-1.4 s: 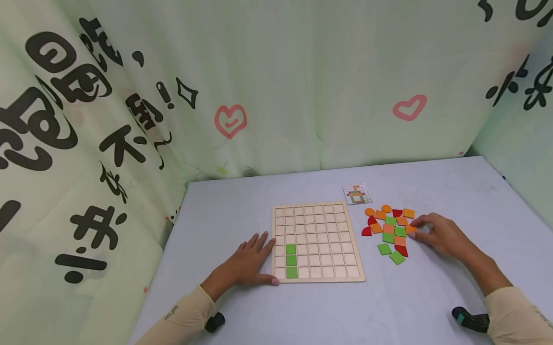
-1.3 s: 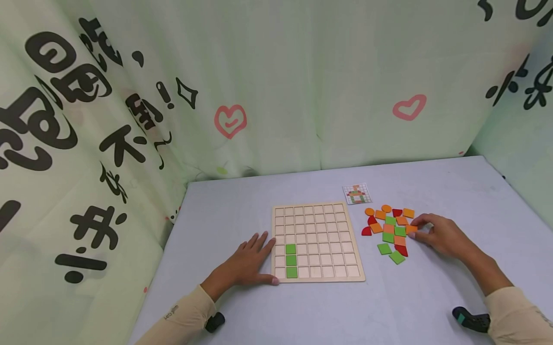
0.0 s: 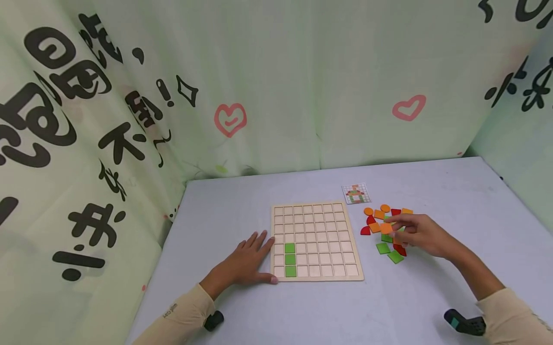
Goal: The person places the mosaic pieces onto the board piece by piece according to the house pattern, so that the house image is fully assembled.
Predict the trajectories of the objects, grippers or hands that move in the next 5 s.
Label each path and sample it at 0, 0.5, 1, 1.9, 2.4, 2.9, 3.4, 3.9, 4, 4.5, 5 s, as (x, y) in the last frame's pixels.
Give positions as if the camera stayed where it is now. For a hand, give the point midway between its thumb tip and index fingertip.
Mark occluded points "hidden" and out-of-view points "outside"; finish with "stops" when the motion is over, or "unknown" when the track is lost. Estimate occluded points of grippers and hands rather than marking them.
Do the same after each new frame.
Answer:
orange square tile: (386, 228) (368, 232) (350, 240) (326, 253) (316, 263) (312, 264) (304, 269) stops
right hand: (392, 228) (375, 231) (355, 239) (332, 253) (322, 262) (320, 263) (312, 269) (310, 269) (310, 269) (310, 269) (318, 261)

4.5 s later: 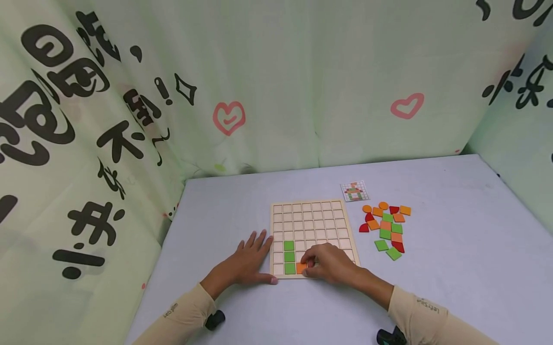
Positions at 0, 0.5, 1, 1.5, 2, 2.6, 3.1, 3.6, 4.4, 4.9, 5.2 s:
right hand: (309, 266) (317, 258) (343, 247) (358, 241) (381, 224) (382, 225) (379, 224) (377, 224) (376, 226) (373, 226) (366, 227)

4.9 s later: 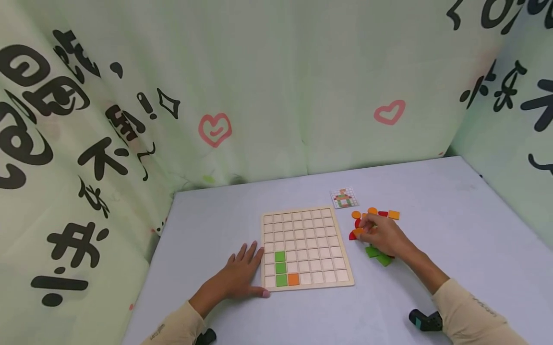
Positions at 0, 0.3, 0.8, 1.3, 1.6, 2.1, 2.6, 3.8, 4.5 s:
orange square tile: (359, 233) (354, 233) (341, 237) (330, 250) (326, 255) (320, 261) (307, 277) stops
right hand: (363, 231) (356, 232) (344, 236) (334, 249) (330, 255) (325, 261) (314, 275) stops

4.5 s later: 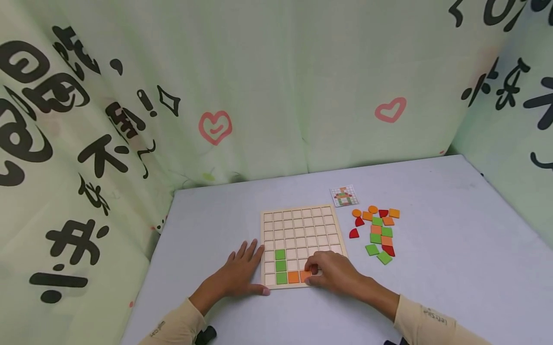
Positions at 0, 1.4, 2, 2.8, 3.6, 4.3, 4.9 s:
green square tile: (372, 250) (372, 250) (373, 248) (373, 246) (370, 249) (358, 253) (330, 266)
right hand: (312, 274) (371, 247) (371, 250) (370, 250) (370, 252) (361, 253) (336, 265)

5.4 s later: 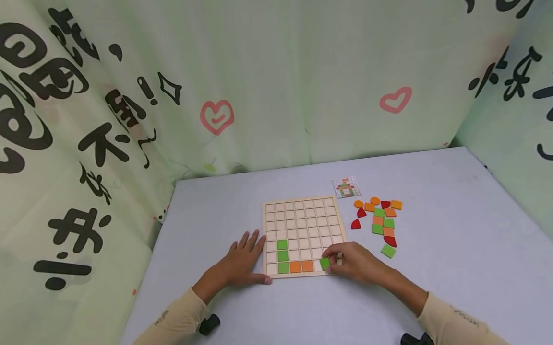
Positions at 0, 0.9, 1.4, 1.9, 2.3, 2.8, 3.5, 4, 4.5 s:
right hand: (331, 263) (326, 263) (328, 264) (327, 263) (346, 252) (381, 247) (389, 249) stops

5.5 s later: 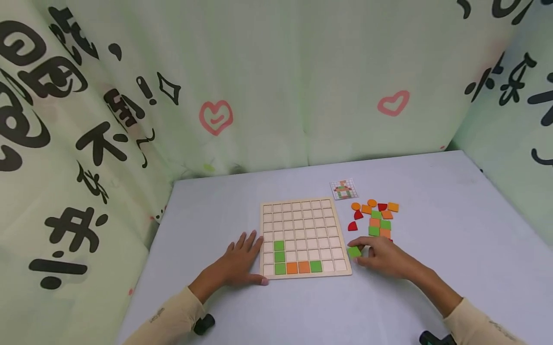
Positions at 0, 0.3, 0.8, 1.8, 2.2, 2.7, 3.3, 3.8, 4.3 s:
green square tile: (353, 252) (346, 256) (335, 254) (315, 255) stops
right hand: (356, 252) (349, 256) (340, 254) (320, 255) (320, 254) (320, 253) (352, 230) (375, 231) (376, 230)

